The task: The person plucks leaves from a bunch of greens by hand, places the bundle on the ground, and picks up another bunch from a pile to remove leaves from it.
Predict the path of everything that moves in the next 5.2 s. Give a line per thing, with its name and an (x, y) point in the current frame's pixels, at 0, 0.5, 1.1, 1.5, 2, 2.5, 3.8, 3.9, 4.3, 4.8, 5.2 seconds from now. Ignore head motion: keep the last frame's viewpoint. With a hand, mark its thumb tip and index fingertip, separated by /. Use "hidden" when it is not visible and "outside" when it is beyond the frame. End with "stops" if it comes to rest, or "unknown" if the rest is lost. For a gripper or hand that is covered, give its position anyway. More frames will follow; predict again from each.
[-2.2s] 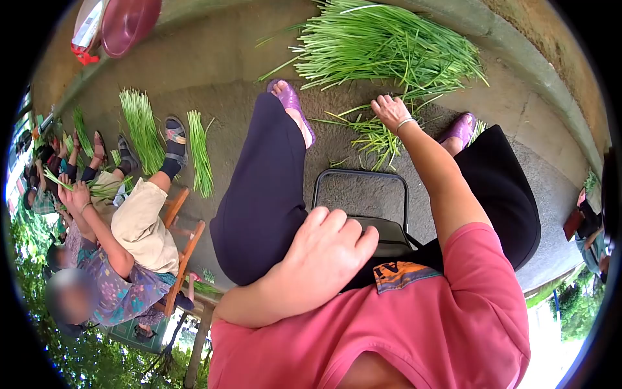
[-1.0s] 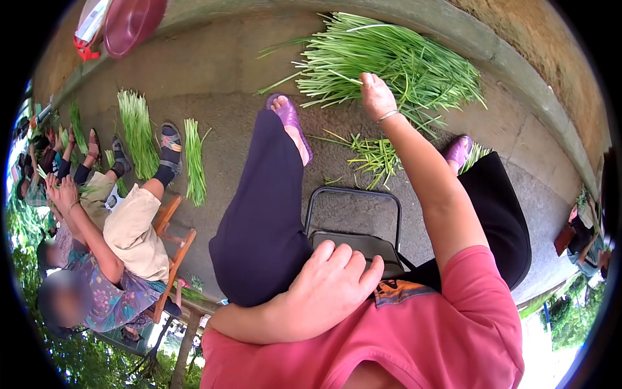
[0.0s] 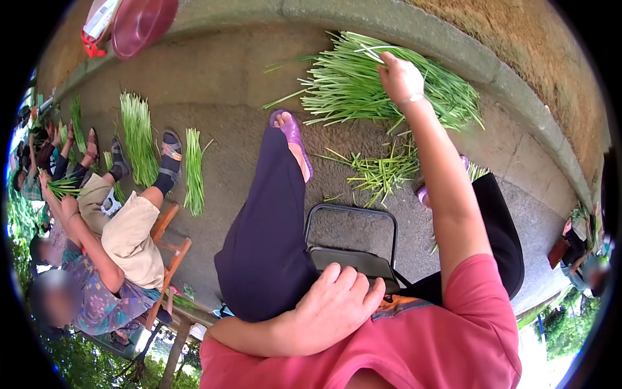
few loose green stalks: (400, 74) (396, 59) hidden hidden hidden hidden hidden hidden hidden hidden hidden
bunch of long green stalks: hidden hidden hidden (381, 113) (368, 118) (385, 109) (484, 283) (463, 303) (408, 350) (355, 358) (338, 350)
left hand: (359, 301)/(375, 283) (361, 298)/(376, 280) (358, 300)/(373, 283) (359, 300)/(374, 280) (360, 299)/(374, 279) (359, 300)/(371, 283) (473, 353)/(536, 246) (466, 356)/(510, 300) (418, 382)/(428, 368) (367, 384)/(373, 374) (351, 377)/(357, 366)
right hand: (385, 65)/(384, 62) (389, 53)/(385, 47) (363, 97)/(360, 95) (337, 112)/(330, 98) (340, 125)/(340, 121) (361, 117)/(357, 101) (511, 362)/(512, 356) (481, 381)/(484, 373) (399, 388)/(404, 379) (393, 352)/(396, 337) (394, 350)/(395, 343)

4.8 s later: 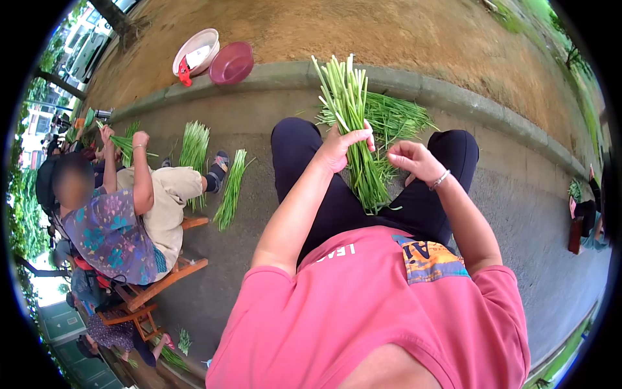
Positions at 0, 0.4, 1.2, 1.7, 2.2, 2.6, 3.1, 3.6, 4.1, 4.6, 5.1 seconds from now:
bunch of long green stalks: (357, 136) (345, 138) (368, 153) (363, 147) (363, 149) (362, 148) (360, 152) (356, 155) (355, 157) (354, 155) (355, 151)
small bunch of green stalks: hidden hidden (389, 138) (403, 127) (385, 148) (386, 143) (380, 149) (403, 146) (438, 156) (379, 141) (413, 128)
left hand: (368, 132)/(369, 128) (355, 133)/(357, 129) (381, 152)/(387, 140) (373, 141)/(373, 137) (376, 146)/(374, 139) (375, 149)/(374, 136) (370, 145)/(369, 135) (360, 141)/(359, 139) (361, 149)/(361, 145) (365, 153)/(365, 147) (364, 143)/(366, 140)
right hand: (391, 157)/(390, 158) (406, 202)/(405, 203) (393, 133)/(390, 134) (413, 113)/(407, 114) (375, 134)/(383, 134) (367, 134)/(375, 137) (374, 132)/(370, 135) (419, 119)/(410, 124) (446, 112)/(442, 116) (375, 115)/(368, 118) (428, 103)/(420, 109)

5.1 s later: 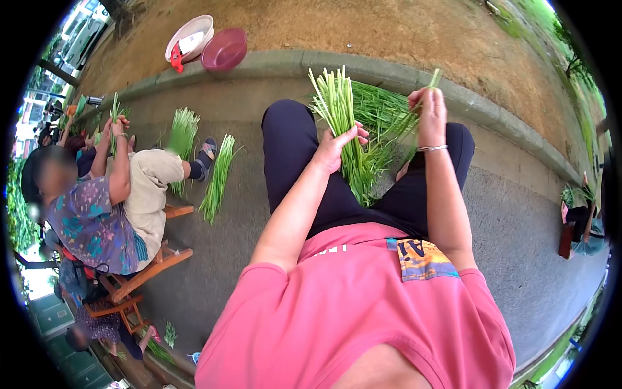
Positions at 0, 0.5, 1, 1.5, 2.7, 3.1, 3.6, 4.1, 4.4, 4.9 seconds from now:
small bunch of green stalks: (410, 115) (400, 130) (372, 135) (377, 129) (377, 133) (371, 134) (372, 134) (423, 125) (469, 113) (369, 133)
left hand: (356, 128)/(359, 125) (357, 130)/(358, 128) (357, 132)/(359, 118) (355, 127)/(355, 121) (347, 119)/(352, 118) (346, 120)/(348, 117) (344, 118)/(348, 115) (336, 118)/(337, 116) (339, 120)/(340, 119) (349, 129)/(346, 124)
right hand: (427, 89)/(419, 94) (399, 97)/(398, 102) (357, 115)/(364, 120) (380, 103)/(374, 110) (366, 107)/(367, 108) (361, 106)/(358, 105) (364, 106)/(356, 110) (438, 88)/(430, 90) (473, 81)/(465, 83) (353, 105)/(355, 109)

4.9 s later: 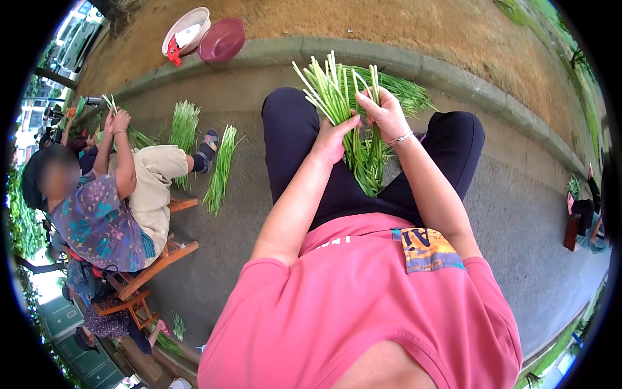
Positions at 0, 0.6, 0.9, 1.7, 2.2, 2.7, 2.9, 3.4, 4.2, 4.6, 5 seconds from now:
small bunch of green stalks: (377, 122) (382, 123) (376, 125) (434, 109) (407, 118) (380, 128) (383, 127) (384, 127) (394, 124) (386, 130) (380, 132)
left hand: (357, 118)/(354, 113) (360, 118)/(357, 114) (359, 115)/(356, 111) (360, 117)/(358, 114) (362, 119)/(365, 119) (364, 122)/(369, 121) (362, 117)/(370, 118) (362, 116)/(368, 118) (357, 114)/(359, 116) (362, 119)/(362, 122) (364, 122)/(366, 125)
right hand: (361, 93)/(363, 97) (372, 94)/(369, 95) (363, 99)/(362, 101) (452, 76)/(445, 76) (413, 87)/(405, 91) (364, 101)/(366, 103) (372, 99)/(372, 103) (373, 97)/(374, 96) (404, 89)/(397, 91) (379, 101)/(378, 105) (369, 105)/(370, 108)

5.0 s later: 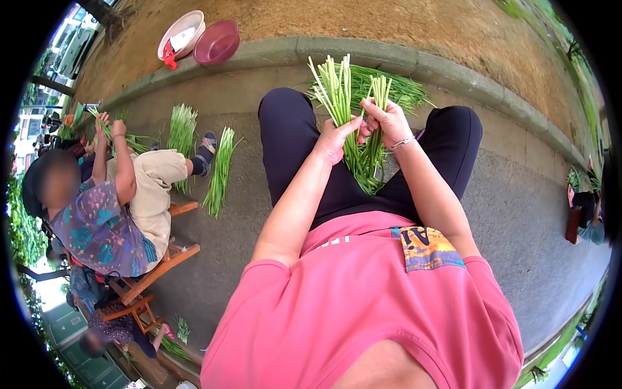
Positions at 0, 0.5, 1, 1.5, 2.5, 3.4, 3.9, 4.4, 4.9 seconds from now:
small bunch of green stalks: (377, 128) (377, 129) (392, 122) (393, 123) (400, 119) (388, 128) (389, 126) (390, 124) (392, 121)
left hand: (360, 119)/(363, 122) (362, 120)/(365, 124) (361, 120)/(366, 123) (363, 123)/(368, 128) (365, 121)/(372, 124) (368, 121)/(374, 127) (372, 125)/(376, 124) (372, 122)/(376, 120) (368, 118)/(374, 119)
right hand: (365, 102)/(366, 105) (368, 101)/(363, 105) (398, 91)/(392, 94) (391, 95)/(391, 97) (406, 86)/(401, 87) (382, 98)/(380, 99) (388, 98)/(377, 99) (389, 94)/(378, 95) (396, 92)/(389, 97)

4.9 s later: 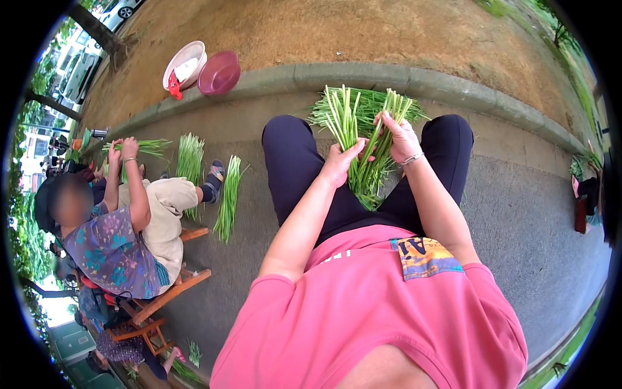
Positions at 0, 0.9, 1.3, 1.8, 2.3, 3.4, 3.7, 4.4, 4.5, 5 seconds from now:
small bunch of green stalks: (384, 142) (419, 131) (374, 148) (379, 150) (381, 146) (414, 129) (382, 138) (388, 139) (387, 140) (385, 135)
right hand: (385, 114)/(379, 119) (416, 102)/(413, 104) (360, 128)/(358, 133) (362, 131)/(362, 132) (372, 119)/(369, 121) (418, 94)/(415, 99) (371, 111)/(371, 111) (382, 112)/(383, 114) (383, 113)/(384, 112) (368, 121)/(371, 118)

